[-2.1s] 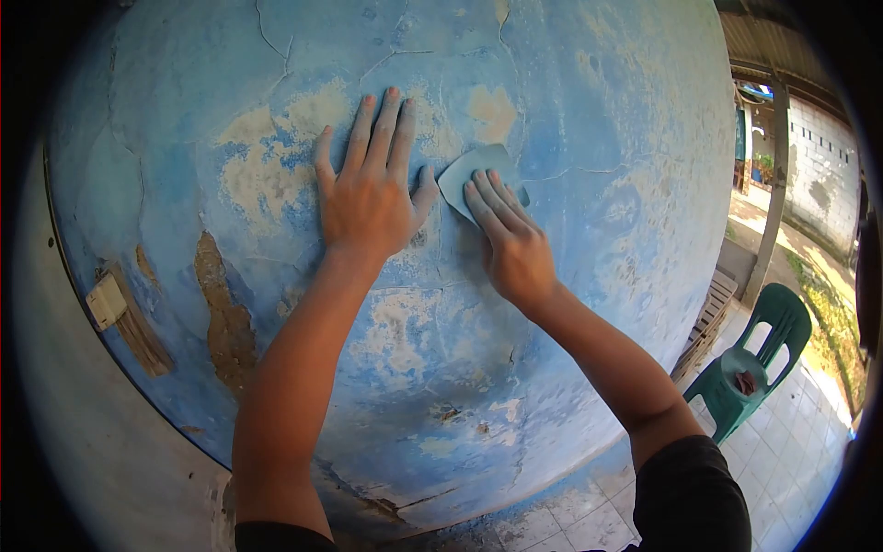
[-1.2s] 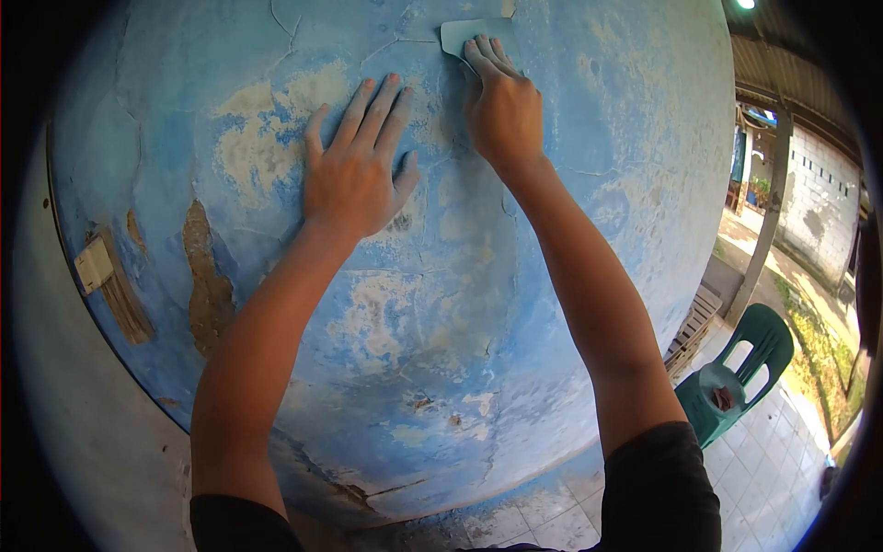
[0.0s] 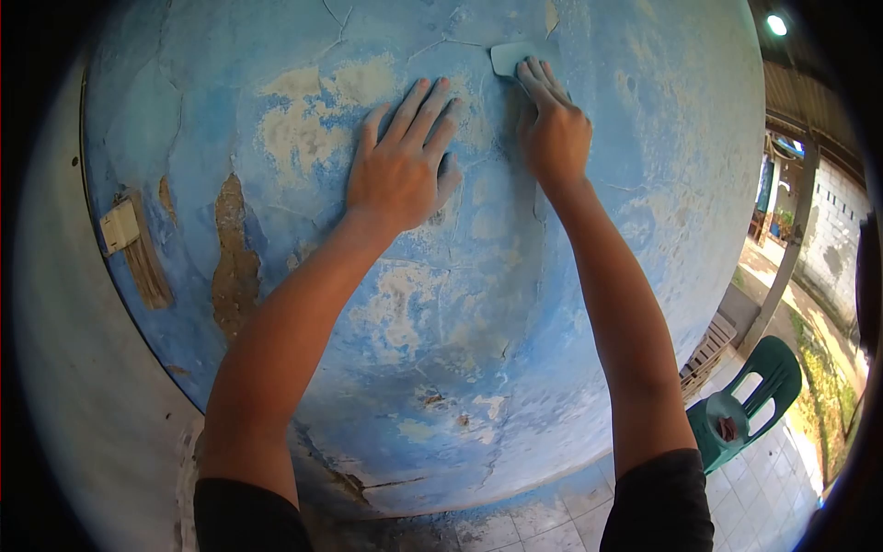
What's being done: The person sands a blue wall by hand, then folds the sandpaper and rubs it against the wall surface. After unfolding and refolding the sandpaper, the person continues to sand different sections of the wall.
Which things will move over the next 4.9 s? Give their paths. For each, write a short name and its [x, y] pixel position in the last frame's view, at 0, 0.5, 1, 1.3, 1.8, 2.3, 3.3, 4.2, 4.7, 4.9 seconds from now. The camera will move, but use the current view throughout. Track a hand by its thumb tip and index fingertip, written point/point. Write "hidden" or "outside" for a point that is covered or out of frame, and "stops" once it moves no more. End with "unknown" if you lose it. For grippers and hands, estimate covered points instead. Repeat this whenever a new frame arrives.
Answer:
blue-gray sandpaper sheet: [520, 61] [509, 117] [499, 167] [512, 71] [505, 135] [494, 156] [524, 41] [516, 73] [501, 73] [512, 80]
left hand: [447, 157]/[458, 104] [454, 176]/[458, 109] [445, 231]/[456, 107] [443, 229]/[462, 105] [428, 237]/[456, 117] [417, 237]/[446, 119] [412, 243]/[451, 117] [428, 197]/[444, 67] [427, 191]/[426, 59] [430, 193]/[427, 65]
right hand: [530, 102]/[518, 73] [521, 154]/[504, 126] [514, 199]/[496, 170] [521, 109]/[506, 80] [510, 176]/[496, 148] [505, 192]/[487, 165] [523, 78]/[511, 46] [531, 110]/[509, 76] [502, 105]/[498, 65] [519, 111]/[509, 79]

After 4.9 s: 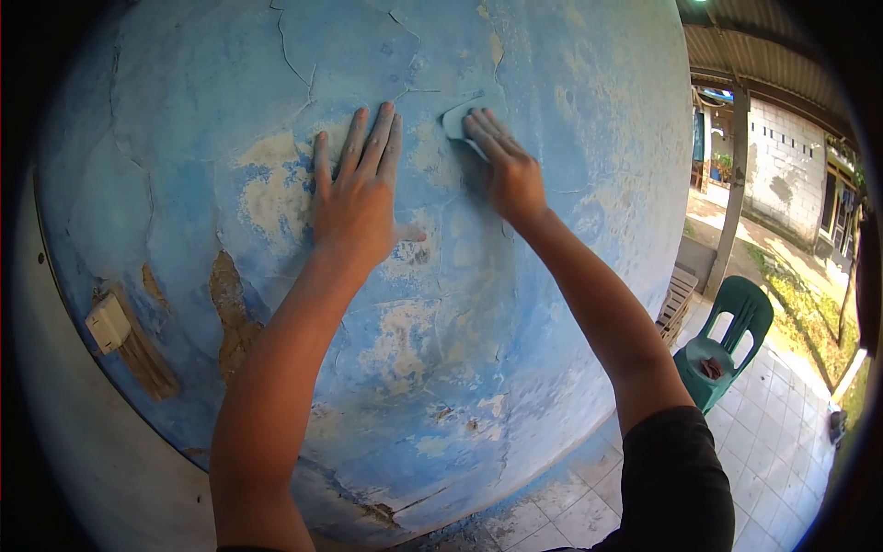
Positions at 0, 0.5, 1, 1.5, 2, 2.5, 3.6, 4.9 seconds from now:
blue-gray sandpaper sheet: [469, 119] [507, 87] [448, 128] [501, 343] [490, 441] [473, 463] [460, 455] [471, 466]
left hand: [413, 235]/[396, 118] [414, 234]/[416, 113] [410, 225]/[415, 110] [448, 368]/[443, 365] [466, 434]/[468, 441] [456, 441]/[467, 453] [436, 444]/[447, 443] [447, 445]/[459, 458]
right hand: [479, 147]/[467, 118] [508, 121]/[501, 89] [456, 159]/[439, 127] [516, 334]/[491, 338] [505, 420]/[504, 441] [464, 447]/[483, 459] [463, 436]/[478, 454] [460, 431]/[455, 426]

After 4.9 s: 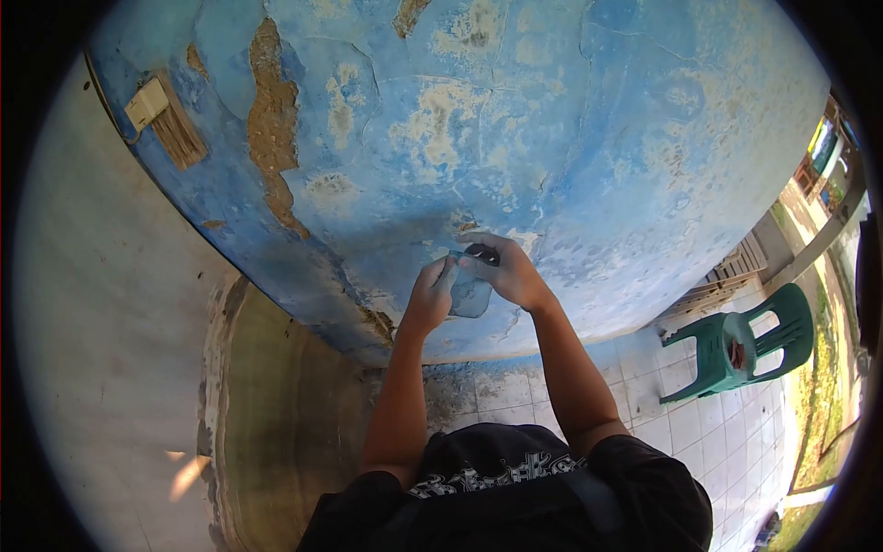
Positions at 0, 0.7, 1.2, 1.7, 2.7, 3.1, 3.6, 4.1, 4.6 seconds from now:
blue-gray sandpaper sheet: [469, 288] [454, 275] [457, 264] [440, 243] [465, 236] [466, 232] [489, 240] [494, 264] [548, 312]
left hand: [453, 254]/[461, 276] [441, 255]/[448, 267] [433, 236]/[440, 253] [424, 247]/[428, 264] [443, 236]/[459, 261] [443, 235]/[456, 261] [466, 246]/[465, 241] [487, 266]/[504, 263] [547, 280]/[557, 262]
right hand: [471, 243]/[469, 238] [447, 262]/[465, 278] [462, 242]/[460, 260] [453, 260]/[445, 263] [454, 239]/[460, 255] [464, 243]/[467, 258] [487, 231]/[476, 228] [505, 243]/[503, 271] [545, 304]/[552, 303]

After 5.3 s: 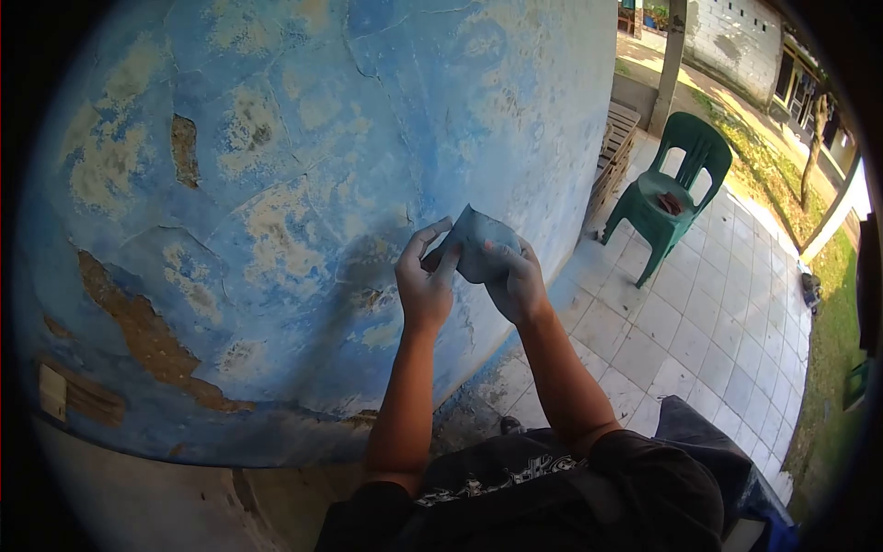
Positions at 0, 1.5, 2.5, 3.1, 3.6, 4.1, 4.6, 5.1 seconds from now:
blue-gray sandpaper sheet: [480, 244] [403, 155] [368, 189] [441, 130] [369, 168] [381, 195] [418, 156] [436, 138]
left hand: [454, 243]/[447, 223] [316, 178]/[313, 175] [311, 168]/[307, 169] [310, 204]/[316, 152] [316, 210]/[323, 156] [329, 212]/[336, 161] [324, 212]/[334, 166] [318, 211]/[333, 172]
right hand: [485, 243]/[471, 234] [397, 177]/[405, 144] [373, 203]/[365, 174] [424, 154]/[435, 128] [365, 198]/[362, 165] [389, 206]/[384, 178] [417, 177]/[420, 151] [418, 163]/[430, 139]

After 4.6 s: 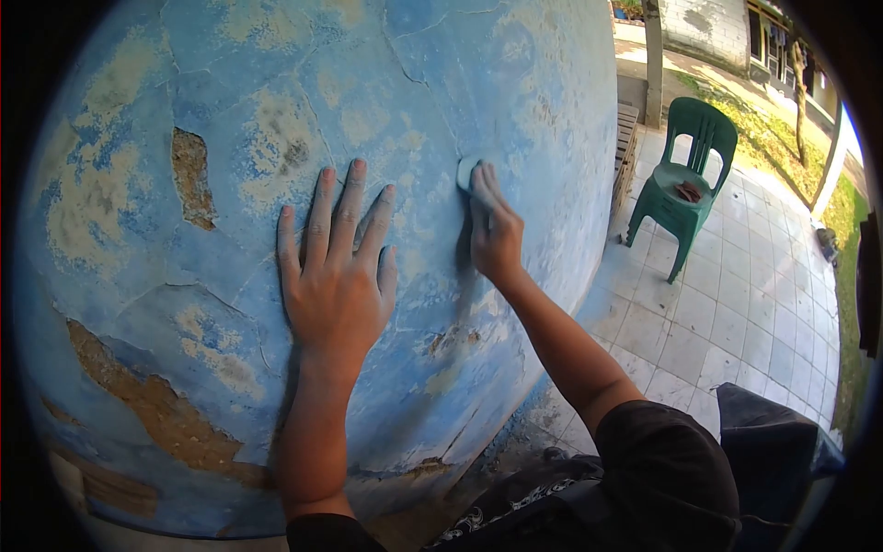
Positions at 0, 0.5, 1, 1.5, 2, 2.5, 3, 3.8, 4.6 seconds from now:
blue-gray sandpaper sheet: [470, 175] [489, 153] [409, 212] [486, 174] [468, 181] [419, 231] [483, 186] [497, 186] [490, 182]
left hand: [381, 249]/[390, 190] [375, 248]/[390, 197] [334, 244]/[355, 190] [341, 254]/[361, 202] [353, 254]/[367, 204] [364, 261]/[372, 212] [373, 275]/[377, 227] [372, 292]/[379, 239] [386, 307]/[400, 240]
right hand: [473, 199]/[473, 169] [473, 182]/[481, 155] [405, 246]/[402, 207] [477, 205]/[481, 175] [453, 216]/[466, 182] [422, 259]/[421, 221] [479, 217]/[487, 187] [490, 217]/[497, 190] [491, 210]/[495, 183]

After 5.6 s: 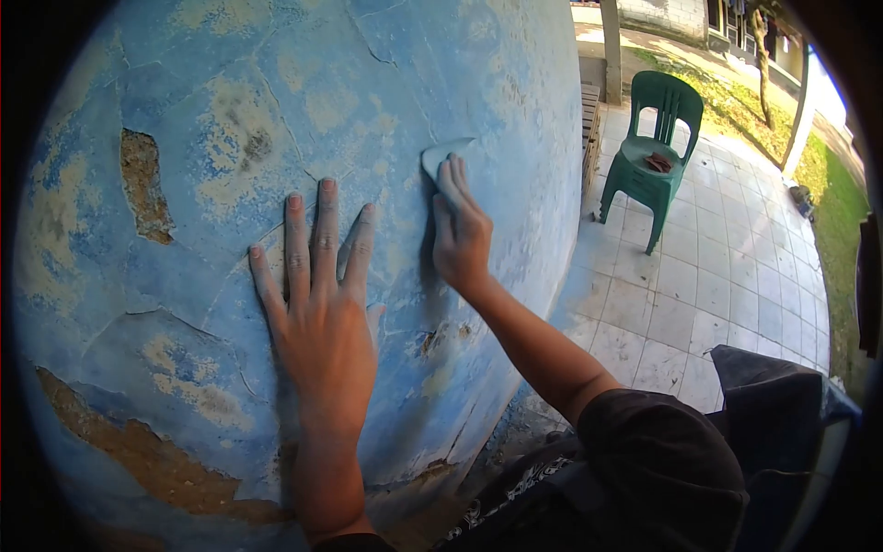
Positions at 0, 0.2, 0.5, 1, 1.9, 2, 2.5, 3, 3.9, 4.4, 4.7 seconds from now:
blue-gray sandpaper sheet: [443, 161] [444, 190] [411, 213] [438, 199] [468, 149] [444, 168] [410, 223] [463, 117] [427, 104] [388, 155] [427, 97]
left hand: [376, 310]/[371, 209] [370, 315]/[378, 223] [380, 320]/[383, 235] [394, 325]/[387, 257] [386, 314]/[388, 245] [391, 314]/[389, 245] [391, 318]/[386, 255] [394, 316]/[390, 253] [391, 287]/[392, 242] [327, 178]/[329, 114] [322, 149]/[336, 86]
right hand: [439, 199]/[443, 164] [453, 214]/[449, 184] [426, 230]/[420, 194] [451, 217]/[440, 190] [463, 186]/[465, 154] [442, 209]/[443, 173] [430, 244]/[415, 211] [453, 142]/[457, 116] [424, 135]/[424, 98] [394, 187]/[390, 144] [420, 127]/[429, 91]

